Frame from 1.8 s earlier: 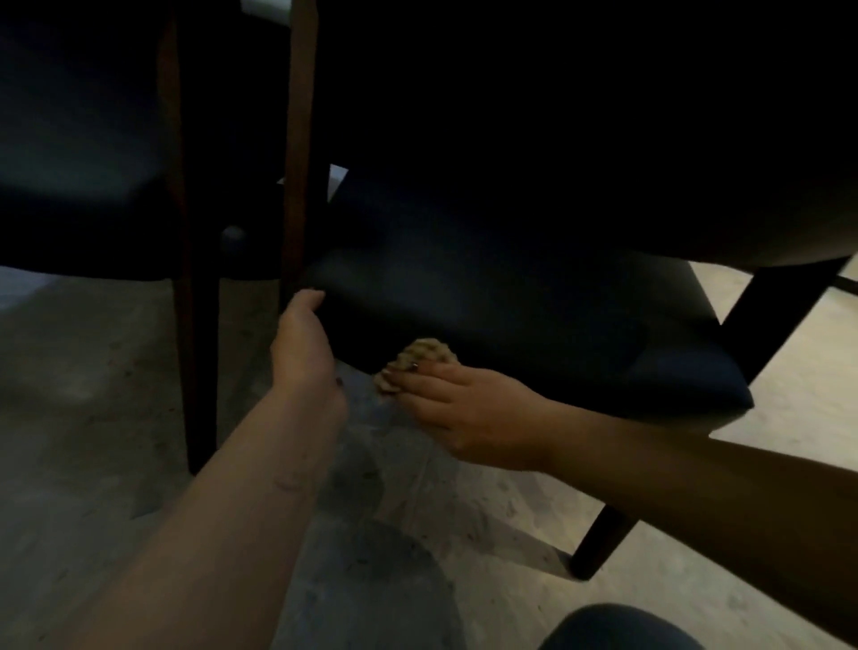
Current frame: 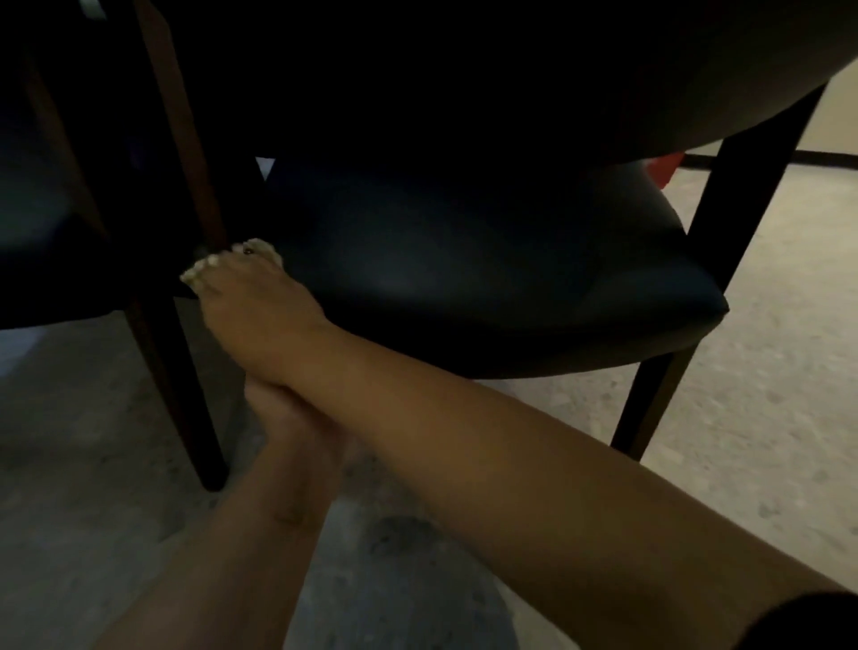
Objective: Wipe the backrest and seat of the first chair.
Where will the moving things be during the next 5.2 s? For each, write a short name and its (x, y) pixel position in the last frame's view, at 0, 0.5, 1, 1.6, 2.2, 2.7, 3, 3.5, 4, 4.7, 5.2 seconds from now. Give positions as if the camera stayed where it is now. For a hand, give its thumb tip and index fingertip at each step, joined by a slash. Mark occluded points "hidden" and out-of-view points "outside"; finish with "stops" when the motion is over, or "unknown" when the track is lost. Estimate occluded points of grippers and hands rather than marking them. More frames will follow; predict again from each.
green checkered cloth: (235, 261) (423, 284) (630, 284) (772, 39) hidden outside outside outside outside outside outside
right hand: (214, 306)/(184, 301) (437, 333)/(401, 297) (639, 341)/(605, 294) outside/(771, 33) unknown

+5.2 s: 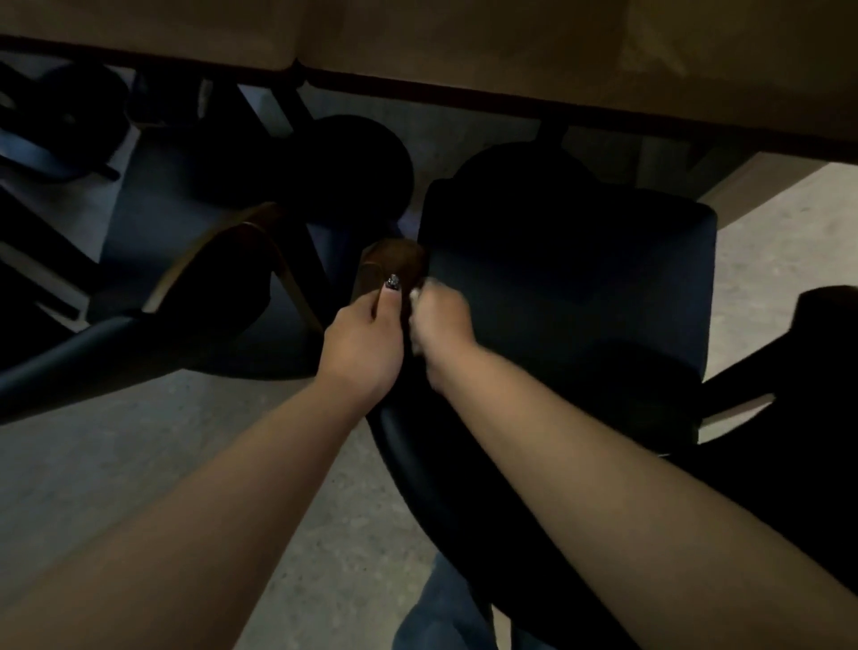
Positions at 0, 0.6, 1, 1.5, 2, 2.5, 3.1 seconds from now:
green checkered cloth: (416, 308) (425, 294) (436, 361) (463, 394) (416, 371) (423, 374) (490, 485)
left hand: (387, 280)/(405, 305) (386, 281)/(407, 318) (387, 279)/(404, 316) (388, 275)/(406, 320) (390, 275)/(400, 321) (390, 276)/(400, 313) (396, 345)/(366, 316)
right hand: (419, 291)/(398, 293) (419, 265)/(403, 295) (437, 347)/(421, 352) (453, 373)/(448, 393) (418, 393)/(402, 405) (427, 400)/(423, 378) (517, 532)/(488, 469)

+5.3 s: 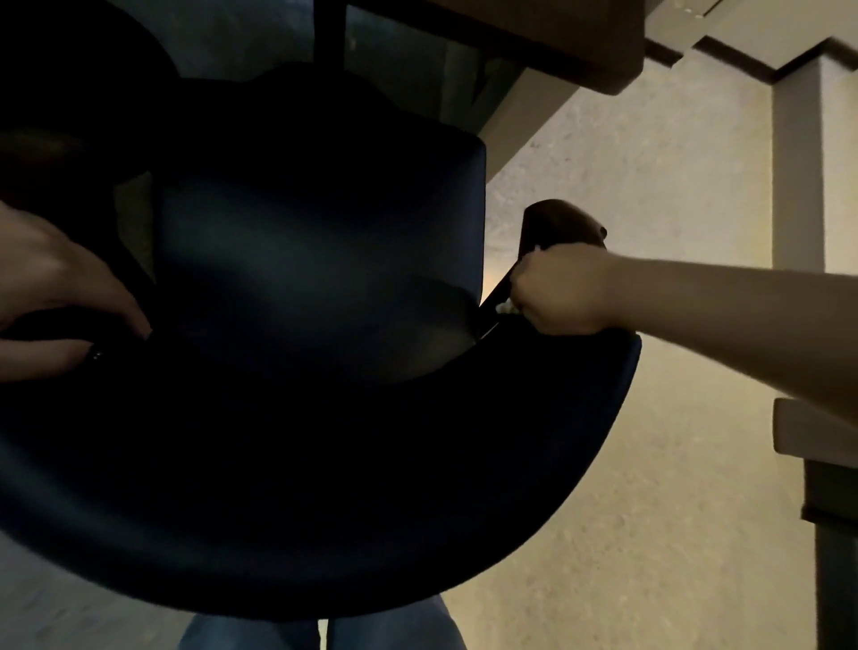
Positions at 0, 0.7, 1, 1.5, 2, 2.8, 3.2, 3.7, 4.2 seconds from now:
green checkered cloth: hidden hidden (259, 375) (85, 330) (179, 333) (90, 337) (63, 344) (132, 383) (194, 394)

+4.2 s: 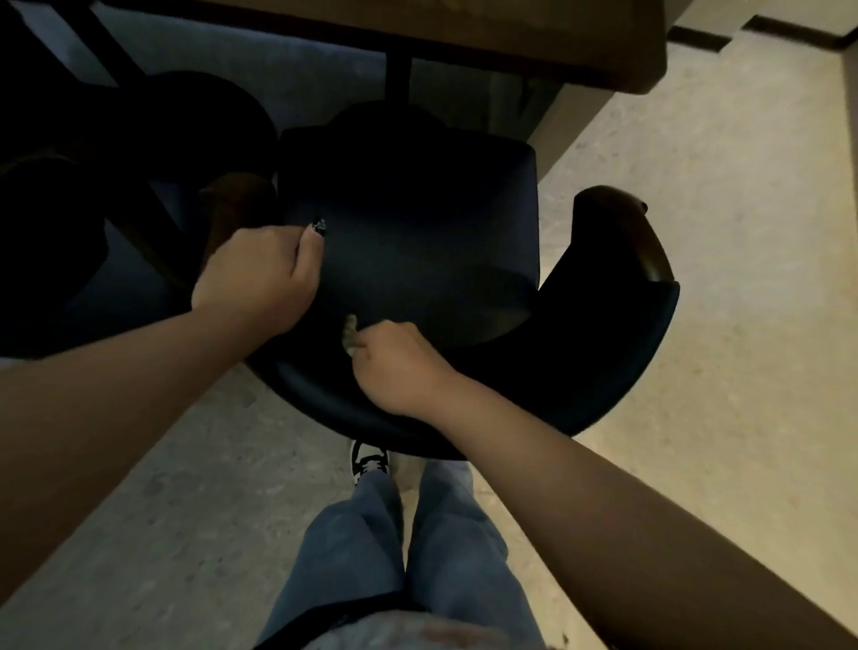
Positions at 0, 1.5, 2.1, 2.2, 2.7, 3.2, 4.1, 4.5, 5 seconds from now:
green checkered cloth: (350, 335) (519, 315) (482, 344) (479, 344) (443, 356) (447, 342) (378, 341) (367, 330) (350, 321)
left hand: (315, 219)/(308, 255) (307, 217)/(304, 270) (310, 218)/(304, 270) (310, 220)/(304, 272) (309, 221)/(303, 273) (311, 220)/(305, 266) (303, 220)/(304, 255) (301, 217)/(304, 251) (259, 209)/(240, 166)
right hand: (359, 348)/(358, 363) (526, 305)/(525, 318) (494, 337)/(489, 350) (489, 340)/(491, 353) (451, 352)/(456, 371) (448, 332)/(449, 347) (389, 339)/(380, 354) (372, 326)/(371, 345) (351, 320)/(353, 333)

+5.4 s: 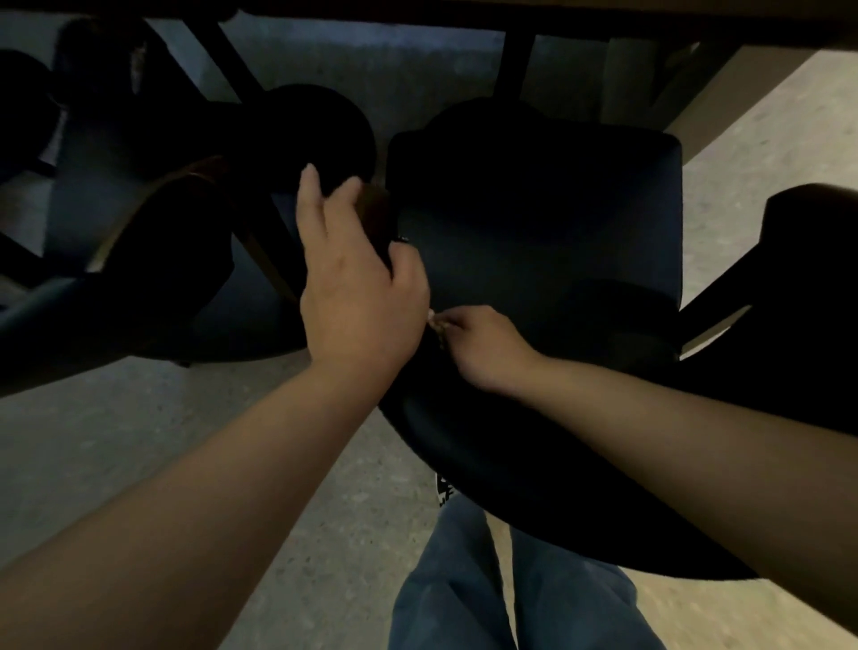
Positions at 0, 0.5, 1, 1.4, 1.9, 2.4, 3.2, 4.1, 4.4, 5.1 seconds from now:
green checkered cloth: (438, 327) (423, 322) (395, 278) (427, 306) (431, 321) (585, 402) outside outside outside outside
left hand: (395, 235)/(351, 173) (372, 228)/(358, 258) (373, 227)/(359, 263) (374, 225)/(359, 255) (374, 226)/(355, 258) (377, 228)/(333, 224) (751, 304)/(641, 284) (845, 420)/(774, 432) (846, 479)/(765, 514) (727, 424)/(709, 423)
right hand: (439, 318)/(432, 342) (425, 310)/(397, 320) (401, 291)/(373, 297) (437, 305)/(426, 326) (438, 333)/(425, 342) (608, 406)/(585, 410) (855, 269)/outside outside outside outside

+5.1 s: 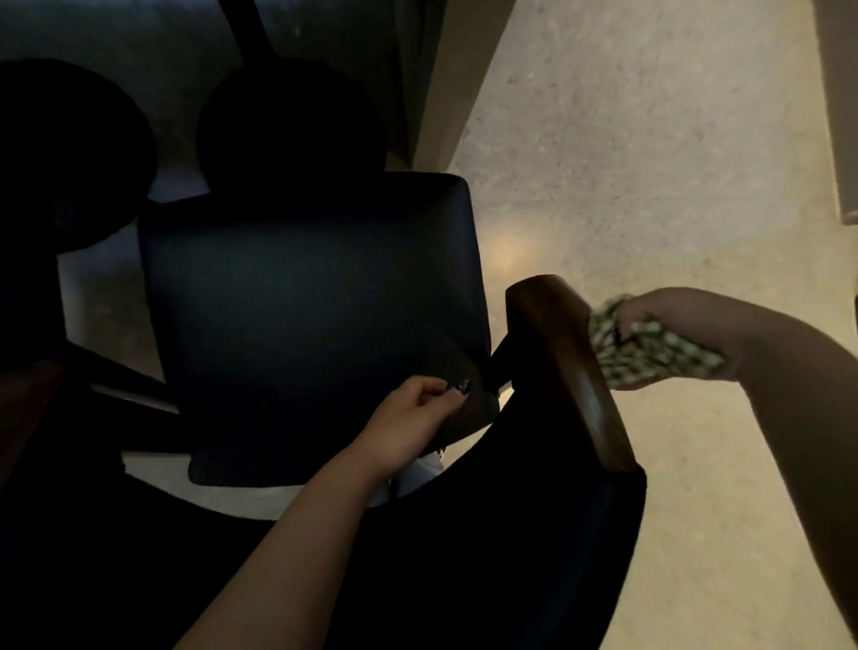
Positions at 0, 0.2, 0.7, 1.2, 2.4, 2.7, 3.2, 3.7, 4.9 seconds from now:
green checkered cloth: (641, 348) (612, 307) (502, 312) (494, 310) (484, 239) (460, 178) (412, 166) (242, 180) (210, 191)
left hand: (457, 390)/(456, 388) (428, 356)/(412, 343) (436, 323)/(410, 253) (424, 318)/(401, 222) (422, 319)/(401, 224) (421, 319)/(402, 222) (309, 295)/(300, 214) (276, 316)/(215, 219) (275, 315)/(213, 222)
right hand: (617, 338)/(583, 342) (591, 292)/(598, 307) (493, 295)/(490, 307) (486, 289)/(478, 302) (482, 217)/(472, 225) (470, 172)/(459, 180) (403, 165)/(423, 176) (235, 175)/(254, 186) (200, 186)/(218, 193)

